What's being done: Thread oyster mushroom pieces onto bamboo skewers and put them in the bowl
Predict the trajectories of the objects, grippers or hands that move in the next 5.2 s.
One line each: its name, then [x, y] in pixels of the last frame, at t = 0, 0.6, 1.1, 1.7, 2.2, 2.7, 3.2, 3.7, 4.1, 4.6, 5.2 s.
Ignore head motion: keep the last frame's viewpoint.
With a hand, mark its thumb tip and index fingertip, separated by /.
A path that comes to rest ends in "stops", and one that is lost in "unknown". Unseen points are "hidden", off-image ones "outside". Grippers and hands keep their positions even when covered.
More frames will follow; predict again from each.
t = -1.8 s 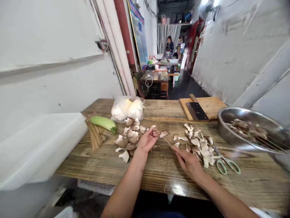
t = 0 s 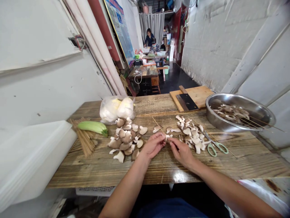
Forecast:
bamboo skewer: [165, 134] [170, 131] [163, 137] [164, 138] [167, 135] [167, 132] [176, 124] [167, 131] [165, 135] stops
round brown oyster mushroom piece: [166, 139] [169, 139] [166, 142] [166, 142] [167, 139] [169, 139] [177, 131] [170, 138] [169, 140] stops
fan-shaped oyster mushroom piece: [157, 129] [157, 129] [151, 122] [154, 122] [167, 128] [173, 131] [181, 125] [173, 130] [171, 132] stops
pointed brown oyster mushroom piece: hidden hidden hidden hidden hidden hidden [169, 138] [152, 127] [148, 125] stops
left hand: [165, 136]/[165, 136] [157, 130]/[156, 130] [150, 125]/[148, 124] [151, 125]/[150, 125] [161, 132]/[162, 131] [165, 135]/[166, 132] [171, 141]/[169, 139] [154, 128]/[153, 127] [149, 125]/[148, 125] stops
right hand: [172, 144]/[167, 140] [176, 139]/[172, 137] [171, 145]/[167, 146] [171, 145]/[167, 146] [173, 142]/[168, 141] [174, 139]/[169, 138] [181, 133]/[177, 131] [175, 141]/[170, 139] [173, 142]/[169, 140] [172, 144]/[167, 142] [173, 144]/[167, 143]

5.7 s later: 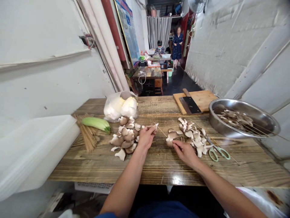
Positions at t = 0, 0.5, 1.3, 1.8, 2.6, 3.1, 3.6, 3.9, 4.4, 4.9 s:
bamboo skewer: [167, 137] [170, 131] [180, 125] [169, 135] [166, 137] [166, 137] stops
round brown oyster mushroom piece: [169, 142] [173, 139] [181, 132] [171, 141] stops
fan-shaped oyster mushroom piece: [173, 135] [176, 130] [186, 126] [174, 133] stops
pointed brown oyster mushroom piece: [155, 128] [167, 135] [175, 127] [164, 138] stops
narrow oyster mushroom piece: hidden hidden [168, 130] [157, 124] [153, 121] [155, 121] [155, 121] [156, 122] [156, 122] [160, 123]
left hand: [156, 127]/[154, 127] [165, 131]/[166, 132] [168, 132]/[167, 133] [157, 127]/[154, 129] [153, 124]/[150, 123] [153, 123]/[151, 122] [153, 124]/[151, 123] [155, 124]/[153, 123] [155, 124]/[153, 123] [158, 126]/[157, 125]
right hand: [174, 145]/[169, 144] [177, 141]/[173, 138] [185, 136]/[181, 133] [176, 143]/[171, 142] stops

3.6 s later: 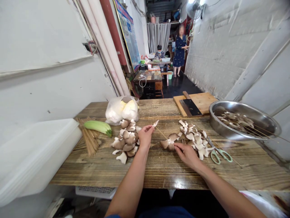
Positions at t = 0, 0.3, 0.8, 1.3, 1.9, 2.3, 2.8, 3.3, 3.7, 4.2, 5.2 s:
bamboo skewer: [168, 139] [168, 139] [168, 139] [169, 139] [170, 135] [170, 135] [169, 136] [169, 135] [179, 127] [192, 124] [178, 127]
round brown oyster mushroom piece: [171, 147] [172, 146] [172, 147] [172, 145] [174, 143] [173, 143] [172, 143] [172, 143] [180, 135] [190, 131] [180, 136]
fan-shaped oyster mushroom piece: [174, 137] [174, 138] [174, 137] [174, 136] [177, 136] [176, 134] [176, 135] [175, 134] [185, 128] [198, 125] [185, 127]
pointed brown oyster mushroom piece: [165, 144] [165, 144] [165, 144] [165, 143] [168, 140] [167, 139] [166, 140] [166, 140] [173, 130] [184, 125] [173, 132]
narrow oyster mushroom piece: [156, 124] [157, 124] [157, 124] [161, 125] [171, 132] [170, 131] [169, 131] [169, 131] [181, 123] [194, 120] [180, 123]
thin oyster mushroom piece: hidden hidden hidden hidden hidden hidden hidden hidden hidden [179, 136] [165, 128]
left hand: [154, 126]/[152, 126] [156, 127]/[154, 126] [156, 127]/[154, 126] [159, 128]/[158, 127] [166, 135]/[166, 134] [165, 131]/[165, 132] [168, 135]/[167, 135] [169, 135]/[167, 135] [163, 130]/[163, 129] [181, 139]/[179, 140] [163, 131]/[164, 131]
right hand: [176, 147]/[171, 146] [176, 147]/[170, 147] [176, 147]/[171, 147] [177, 147]/[172, 146] [178, 145]/[173, 143] [178, 145]/[173, 142] [177, 145]/[172, 144] [177, 145]/[172, 143] [185, 139]/[181, 135] [194, 136]/[190, 130] [185, 139]/[181, 136]

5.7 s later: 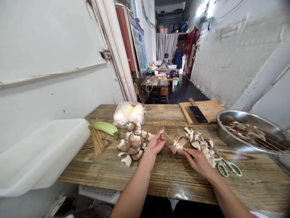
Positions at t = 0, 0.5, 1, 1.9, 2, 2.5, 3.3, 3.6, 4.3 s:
thin oyster mushroom piece: [162, 130] [162, 131] [161, 129] [160, 136] [159, 134] stops

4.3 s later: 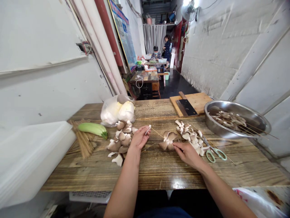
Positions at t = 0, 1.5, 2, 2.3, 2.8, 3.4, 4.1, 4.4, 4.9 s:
bamboo skewer: [165, 139] [169, 133] [194, 121] [188, 120] [174, 129] [165, 137] stops
round brown oyster mushroom piece: [170, 147] [173, 140] [192, 130] [187, 132] [176, 138] [170, 145] stops
fan-shaped oyster mushroom piece: [172, 136] [177, 132] [199, 124] [194, 126] [181, 130] [172, 136] stops
pointed brown oyster mushroom piece: [164, 145] [167, 139] [187, 125] [181, 127] [170, 135] [163, 144] stops
narrow oyster mushroom piece: [166, 135] [172, 129] [199, 119] [193, 121] [176, 126] [167, 134] stops
thin oyster mushroom piece: [148, 130] [164, 134] [187, 119] [181, 122] [168, 131] [161, 140] stops
small oyster mushroom sliver: hidden hidden [180, 143] [181, 143] [161, 128] [150, 126] stops
left hand: [149, 127]/[148, 127] [158, 130]/[158, 128] [181, 144]/[179, 144] [182, 143]/[183, 141] [161, 130]/[159, 126] [150, 126]/[149, 124] stops
right hand: [175, 147]/[170, 147] [177, 143]/[173, 142] [195, 134]/[191, 131] [191, 136]/[187, 131] [181, 141]/[177, 137] [175, 147]/[170, 145] stops

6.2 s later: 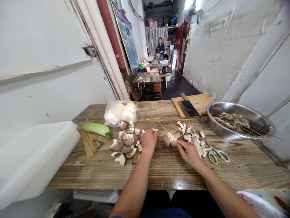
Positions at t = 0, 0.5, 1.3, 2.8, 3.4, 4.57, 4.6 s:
bamboo skewer: [170, 134] [170, 134] [166, 139] [166, 138] [167, 137] [176, 128] [177, 127]
round brown oyster mushroom piece: [174, 143] [174, 143] [171, 147] [171, 147] [172, 146] [178, 137] [179, 136]
fan-shaped oyster mushroom piece: [178, 134] [177, 134] [173, 138] [173, 138] [174, 137] [183, 130] [185, 129]
pointed brown oyster mushroom piece: [168, 141] [167, 141] [164, 146] [165, 145] [165, 144] [173, 134] [174, 133]
narrow oyster mushroom piece: [173, 131] [172, 131] [168, 136] [169, 135] [170, 134] [180, 126] [181, 125]
thin oyster mushroom piece: [165, 137] [165, 137] [162, 142] [163, 141] [163, 140] [171, 130] [172, 129]
small oyster mushroom sliver: [155, 130] [154, 127] [153, 123] [155, 123] [161, 127] [175, 124] [177, 122]
left hand: [157, 130]/[154, 133] [159, 131]/[159, 129] [152, 126]/[151, 125] [154, 127]/[153, 127] [159, 129]/[158, 130] [158, 129]/[158, 128] [158, 129]/[158, 128]
right hand: [179, 145]/[173, 143] [178, 145]/[174, 142] [176, 149]/[170, 147] [176, 148]/[171, 147] [176, 148]/[171, 146] [182, 142]/[177, 137] [183, 141]/[179, 136]

